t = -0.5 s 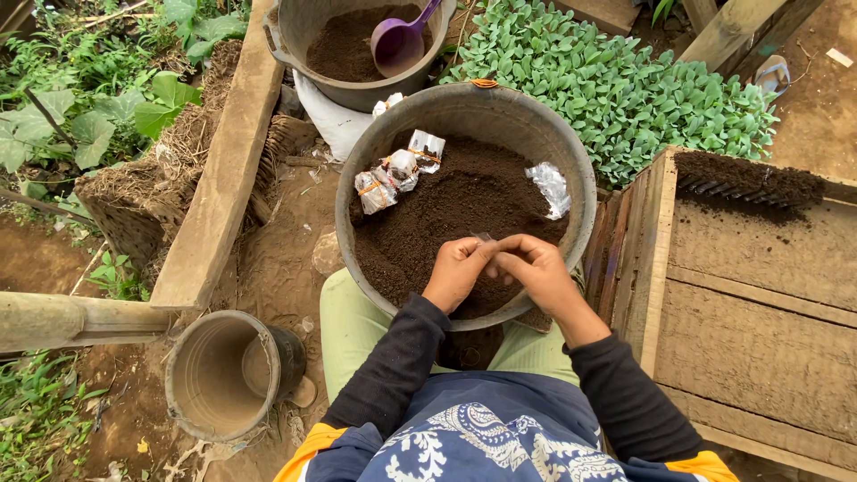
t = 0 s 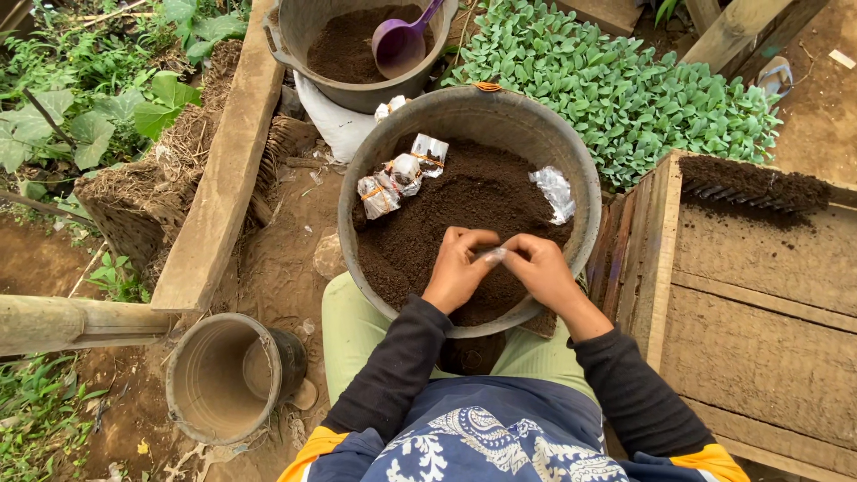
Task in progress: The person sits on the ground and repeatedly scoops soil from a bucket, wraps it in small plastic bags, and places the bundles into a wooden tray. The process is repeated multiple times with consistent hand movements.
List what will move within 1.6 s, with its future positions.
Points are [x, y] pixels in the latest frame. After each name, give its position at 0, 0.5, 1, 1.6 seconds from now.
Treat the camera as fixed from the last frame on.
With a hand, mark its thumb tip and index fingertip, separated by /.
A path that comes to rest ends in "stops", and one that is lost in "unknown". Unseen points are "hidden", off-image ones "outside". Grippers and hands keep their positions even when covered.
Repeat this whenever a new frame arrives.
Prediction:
small clear plastic bag: [493, 254] [444, 227] [458, 232] [472, 238]
left hand: [501, 257]/[497, 239] [422, 210]/[431, 203] [475, 247]/[476, 237] [477, 254]/[493, 245]
right hand: [503, 255]/[499, 253] [436, 250]/[436, 245] [501, 181]/[503, 173] [505, 226]/[499, 210]

